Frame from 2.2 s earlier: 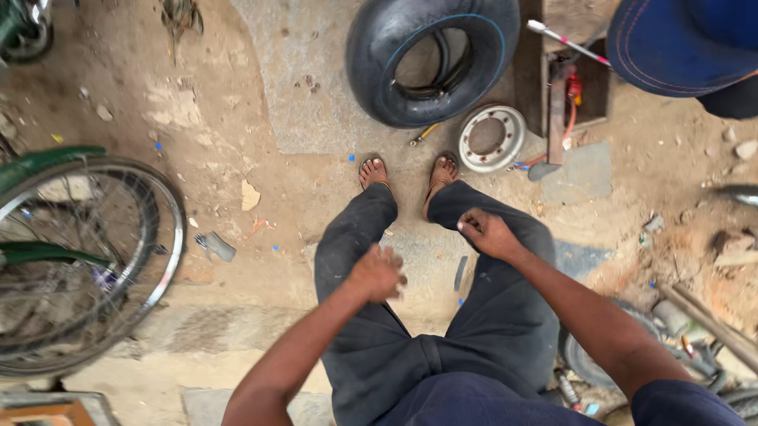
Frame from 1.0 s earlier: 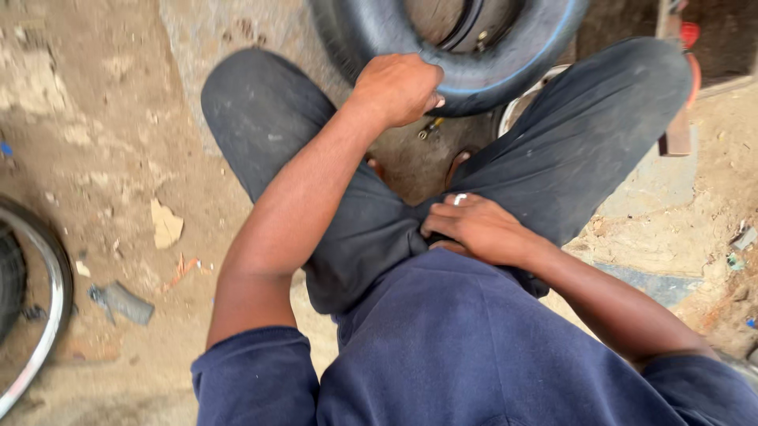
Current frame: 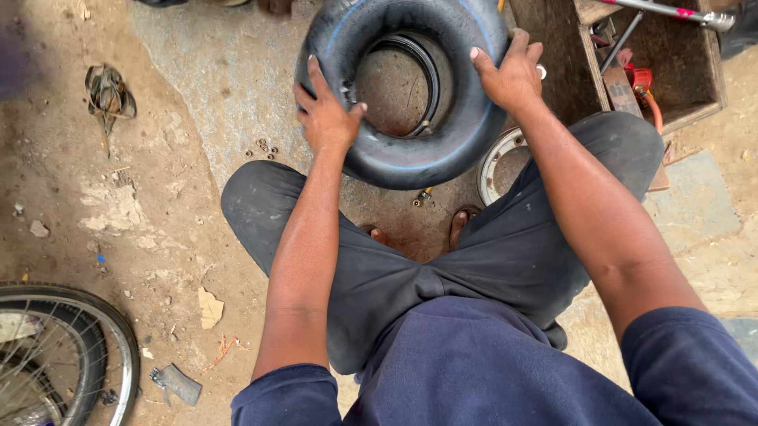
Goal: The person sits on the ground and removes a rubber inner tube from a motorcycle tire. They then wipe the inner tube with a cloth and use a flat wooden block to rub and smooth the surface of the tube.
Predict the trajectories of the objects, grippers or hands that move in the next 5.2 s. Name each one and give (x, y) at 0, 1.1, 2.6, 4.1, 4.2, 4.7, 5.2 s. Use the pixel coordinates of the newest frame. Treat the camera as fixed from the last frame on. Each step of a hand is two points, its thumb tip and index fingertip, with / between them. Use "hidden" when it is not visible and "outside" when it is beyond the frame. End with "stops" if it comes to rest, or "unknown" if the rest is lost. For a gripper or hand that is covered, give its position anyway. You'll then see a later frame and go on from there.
left hand: (362, 109)/(307, 59) (350, 97)/(346, 93) (399, 140)/(402, 125) (414, 132)/(401, 109) (414, 130)/(405, 114) (368, 108)/(352, 72) (374, 105)/(358, 99)
right hand: (474, 59)/(518, 31) (506, 60)/(514, 47) (406, 126)/(404, 109) (401, 126)/(395, 115) (400, 125)/(396, 113) (401, 124)/(395, 111) (399, 122)/(388, 105)

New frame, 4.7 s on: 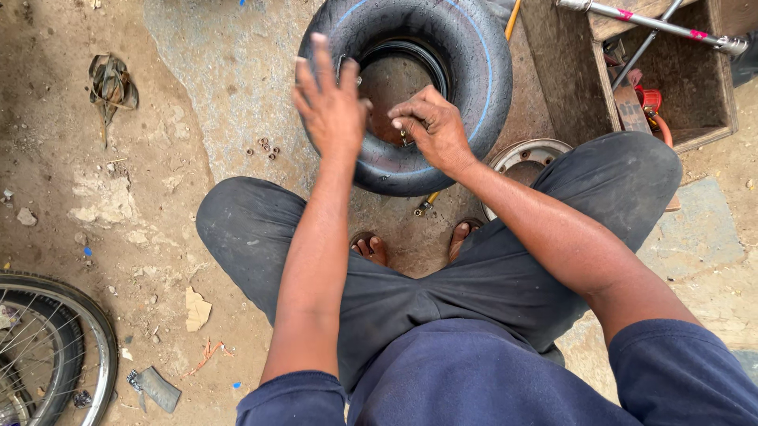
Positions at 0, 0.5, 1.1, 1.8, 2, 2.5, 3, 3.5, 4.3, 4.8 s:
black rubber inner tube: (404, 89) (404, 89) (404, 89) (404, 89) (404, 89) (404, 89) (404, 89) (404, 89) (404, 89) (392, 104)
small yellow-handled valve tool: hidden hidden hidden hidden hidden hidden hidden hidden (421, 103) (268, 83)
left hand: (367, 111)/(354, 76) (373, 106)/(358, 101) (403, 126)/(401, 109) (402, 121)/(400, 105) (404, 121)/(403, 104) (404, 121)/(407, 96) (412, 125)/(406, 108) (411, 122)/(405, 105) (411, 117)/(405, 105) (310, 93)/(303, 108)
right hand: (397, 122)/(392, 108) (395, 118)/(385, 101) (398, 112)/(390, 93) (397, 112)/(392, 100) (400, 110)/(393, 91) (402, 105)/(396, 91) (403, 106)/(395, 87) (406, 104)/(398, 87) (403, 101)/(404, 74) (459, 51)/(474, 31)

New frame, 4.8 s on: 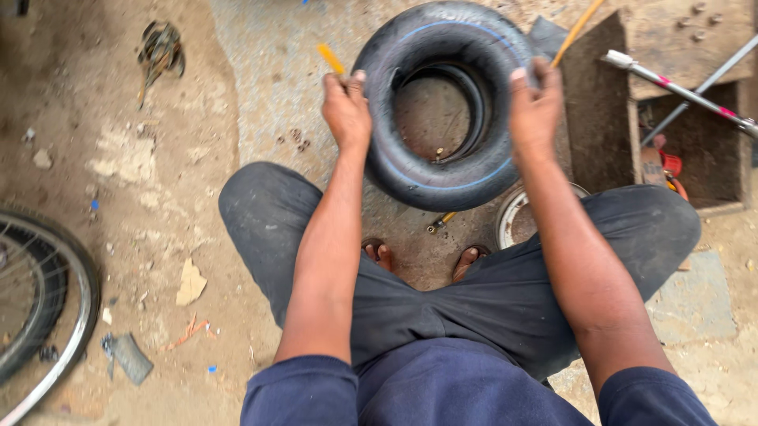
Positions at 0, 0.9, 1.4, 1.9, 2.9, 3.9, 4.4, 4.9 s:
black rubber inner tube: (447, 106) (450, 99) (505, 34) (485, 67) (471, 108) (459, 118) (460, 121) (460, 125)
small yellow-handled valve tool: (332, 59) (330, 168) stops
small matchstick: hidden hidden (520, 72) (494, 91) hidden hidden hidden hidden
left hand: (363, 81)/(352, 94) (369, 69)/(346, 81) (408, 36)/outside (403, 55)/(392, 66) (427, 88)/(409, 105) (424, 103)/(409, 121) stops
right hand: (517, 74)/(533, 59) (508, 73)/(563, 55) (588, 46)/outside (572, 53)/(565, 68) (536, 102)/(535, 128) (523, 117)/(520, 137) (520, 119)/(517, 136) (519, 119)/(513, 141)

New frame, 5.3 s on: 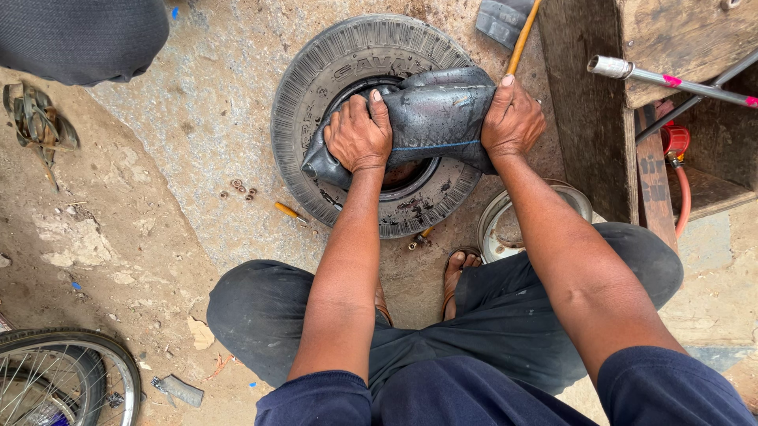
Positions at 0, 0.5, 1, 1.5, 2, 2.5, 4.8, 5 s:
black rubber inner tube: (429, 121) (434, 119) (435, 123) (447, 208) (403, 253) (333, 262) (411, 282) (411, 282)
pink and grey cloth: hidden hidden hidden hidden hidden hidden (750, 137) outside
small matchstick: hidden hidden hidden (484, 152) (390, 195) (301, 235) stops
left hand: (376, 93)/(366, 113) (380, 92)/(370, 110) (390, 85)/(379, 103) (406, 218)/(393, 207) (373, 274)/(367, 280) (309, 234)/(306, 239) outside (304, 222)/(294, 203)
right hand: (507, 78)/(501, 95) (509, 77)/(504, 95) (505, 74)/(503, 86) (501, 88)/(519, 108) (410, 164)/(436, 132) (348, 234)/(346, 188) outside outside

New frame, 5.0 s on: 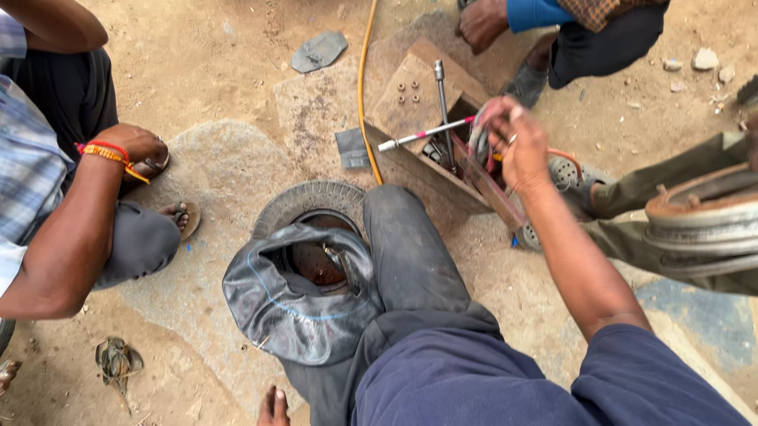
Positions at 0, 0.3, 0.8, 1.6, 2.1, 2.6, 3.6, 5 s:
black rubber inner tube: (302, 293) (302, 293) (302, 293) (249, 307) (238, 308) (237, 310) (240, 311) (263, 307)
pink and grey cloth: (483, 133) (510, 113) (442, 181) (361, 261) (353, 261) (343, 270) (350, 274) (356, 252)
left hand: (263, 332)/(258, 326) (267, 388)/(262, 382) (275, 390)/(278, 383) (287, 336)/(240, 334) (297, 338)/(240, 337) (299, 337)/(236, 337) (283, 351)/(243, 341) (291, 343)/(249, 342)
right hand: (515, 114)/(503, 107) (579, 96)/(563, 72) unknown

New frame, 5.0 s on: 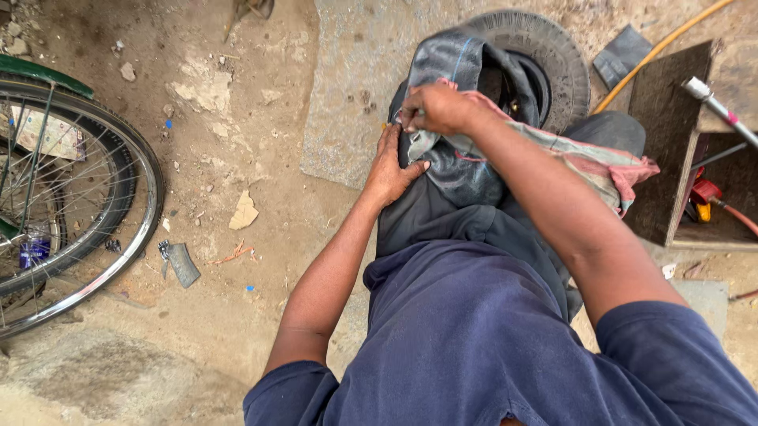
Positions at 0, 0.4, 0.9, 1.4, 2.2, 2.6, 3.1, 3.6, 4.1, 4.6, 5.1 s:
black rubber inner tube: (464, 116) (459, 110) (469, 115) (483, 124) (487, 123) (492, 129) (494, 139) (491, 148) (494, 154) (480, 129) (487, 122)
pink and grey cloth: (563, 160) (566, 177) (570, 186) (617, 215) stops
flat reddish wooden block: hidden hidden hidden hidden hidden hidden hidden (686, 196) outside (724, 261) (579, 173)
small matchstick: (424, 123) (424, 123) (424, 123) (424, 123) (492, 95) (473, 60) outside outside outside hidden hidden
left hand: (426, 164)/(392, 123) (426, 165)/(395, 123) (429, 163)/(398, 125) (456, 149)/(441, 130) (452, 168)/(457, 152) (456, 174)/(461, 160) (457, 180)/(462, 165) (448, 186)/(450, 158) (455, 186)/(450, 162) (443, 174)/(442, 156) (464, 164)/(465, 145)
right hand: (408, 120)/(403, 117) (429, 104)/(435, 98) (470, 196)/(474, 190) (530, 204)/(534, 181) (508, 92)/(481, 94) (480, 66)/(451, 51) (752, 186)/(734, 194) (671, 215)/(692, 214) outside outside/(732, 213) (594, 142)/(602, 115)

